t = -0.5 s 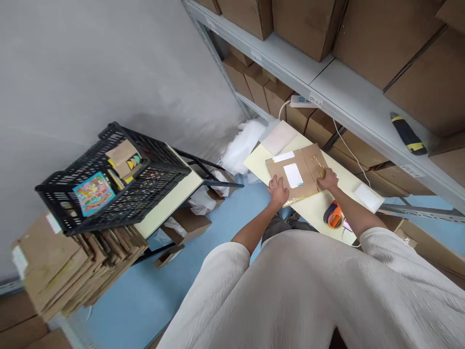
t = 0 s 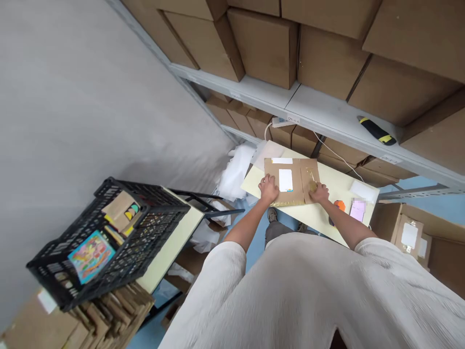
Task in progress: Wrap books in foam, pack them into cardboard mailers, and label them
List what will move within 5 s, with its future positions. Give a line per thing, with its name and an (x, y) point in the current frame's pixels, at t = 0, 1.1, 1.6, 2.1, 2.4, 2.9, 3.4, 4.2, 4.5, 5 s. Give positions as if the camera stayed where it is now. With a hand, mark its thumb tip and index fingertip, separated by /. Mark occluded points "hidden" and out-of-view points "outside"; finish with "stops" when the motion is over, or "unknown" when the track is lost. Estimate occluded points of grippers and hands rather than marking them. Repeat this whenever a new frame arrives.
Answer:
small cardboard box with white labels: (292, 181) (290, 181) (288, 182) (302, 170) (306, 179) (307, 183) (303, 186) (306, 190) (300, 194) (297, 192)
left hand: (276, 187)/(276, 178) (270, 173)/(273, 164) (270, 170)/(271, 166) (280, 157)/(280, 160) (285, 172)/(289, 167) (284, 174)/(288, 178) (289, 171)/(287, 159) (293, 179)/(298, 169) (286, 183)/(292, 173) (292, 191)/(299, 182)

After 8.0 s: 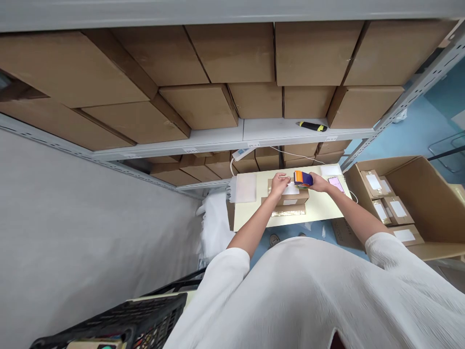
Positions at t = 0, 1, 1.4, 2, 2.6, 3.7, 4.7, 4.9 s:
orange and blue tape dispenser: (304, 178) (287, 182) (282, 183) (277, 184) (277, 183) (285, 184) (332, 182) (330, 183)
left hand: (291, 176)/(286, 175) (264, 185)/(256, 178) unknown
right hand: (301, 189)/(307, 180) (295, 190)/(298, 181) (292, 190)/(295, 182) (294, 189)/(293, 182) (291, 189)/(292, 183) (294, 189)/(292, 181) (337, 190)/(335, 183) (336, 190)/(333, 184)

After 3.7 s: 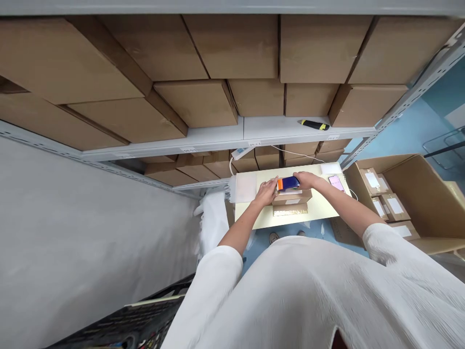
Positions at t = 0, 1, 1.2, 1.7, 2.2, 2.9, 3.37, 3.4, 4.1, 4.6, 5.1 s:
small cardboard box with white labels: (291, 197) (291, 192) (290, 192) (291, 192) (291, 192) (292, 192) (291, 193) (291, 194) (290, 193) (291, 193) (288, 174)
orange and blue tape dispenser: (288, 183) (334, 181) (332, 182) (322, 183) (320, 183) (324, 187) (323, 189) (322, 189) (326, 192) stops
left hand: (275, 194)/(277, 174) (276, 195)/(276, 177) (277, 195)/(276, 177) (278, 195)/(277, 178) (278, 196)/(279, 178) (279, 196)/(279, 178) (278, 196)/(278, 180) (278, 196)/(278, 180) (280, 188)/(274, 176) (278, 184)/(274, 178) (273, 170)/(269, 166)
right hand: (296, 188)/(294, 180) (338, 188)/(336, 182) (337, 189)/(334, 182) (329, 188)/(322, 180) (324, 188)/(320, 179) (319, 190)/(328, 190) (323, 195)/(323, 192) (322, 196)/(323, 192) (302, 181)/(309, 173) (304, 180)/(306, 175) (305, 169)/(307, 162)

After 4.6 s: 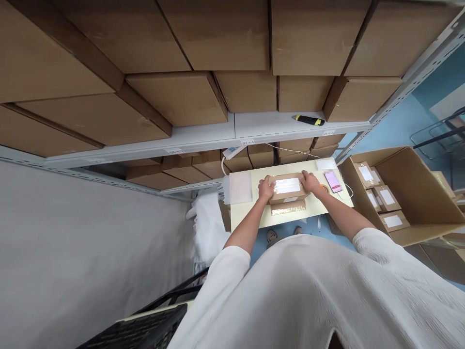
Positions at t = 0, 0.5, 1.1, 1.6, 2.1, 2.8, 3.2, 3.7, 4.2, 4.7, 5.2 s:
small cardboard box with white labels: (288, 191) (285, 173) (283, 183) (282, 181) (282, 182) (282, 187) (284, 186) stops
left hand: (274, 182)/(270, 177) (268, 169)/(265, 165) (268, 191)/(263, 187) (268, 182)/(257, 177) (254, 184)/(260, 185) (267, 188)/(270, 183) (275, 194)/(279, 192) (282, 198)/(287, 194) (270, 205)/(268, 189) (268, 197)/(263, 185) (237, 192)/(231, 186)
right hand: (301, 178)/(302, 172) (302, 167)/(304, 159) (301, 188)/(305, 182) (300, 177)/(303, 170) unknown

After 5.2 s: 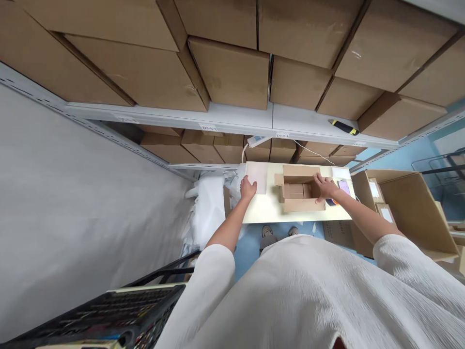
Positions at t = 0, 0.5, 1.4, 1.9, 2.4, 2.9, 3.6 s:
foam-wrapped book: (256, 177) (256, 177) (256, 177) (256, 178) (258, 175) (287, 152) (306, 187)
left hand: (254, 182)/(248, 175) (249, 184)/(237, 178) (249, 183)/(248, 183) (251, 186)/(243, 181) (253, 180)/(246, 175) (272, 164)/(265, 158) (296, 178)/(297, 174)
right hand: (315, 203)/(312, 174) (314, 203)/(313, 174) (312, 203)/(313, 175) (313, 204)/(313, 175) (311, 202)/(310, 176) (312, 201)/(311, 174) (314, 198)/(322, 174)

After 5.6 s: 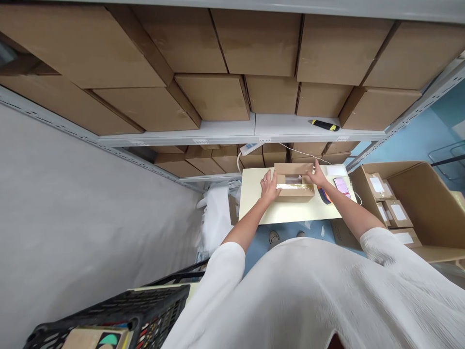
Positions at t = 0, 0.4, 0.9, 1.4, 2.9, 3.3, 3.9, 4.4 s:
orange and blue tape dispenser: (325, 196) (325, 196) (325, 196) (325, 196) (306, 171) (306, 173) stops
left hand: (283, 188)/(276, 169) (278, 187)/(281, 176) (278, 193)/(281, 184) (286, 193)/(289, 185) (286, 192)/(290, 183) (285, 193)/(289, 185) (284, 179)/(285, 175) (293, 178)/(284, 173)
right hand: (303, 172)/(312, 157) (310, 182)/(308, 177) (308, 190)/(306, 185) (307, 188)/(302, 181) (315, 170)/(315, 173) unknown

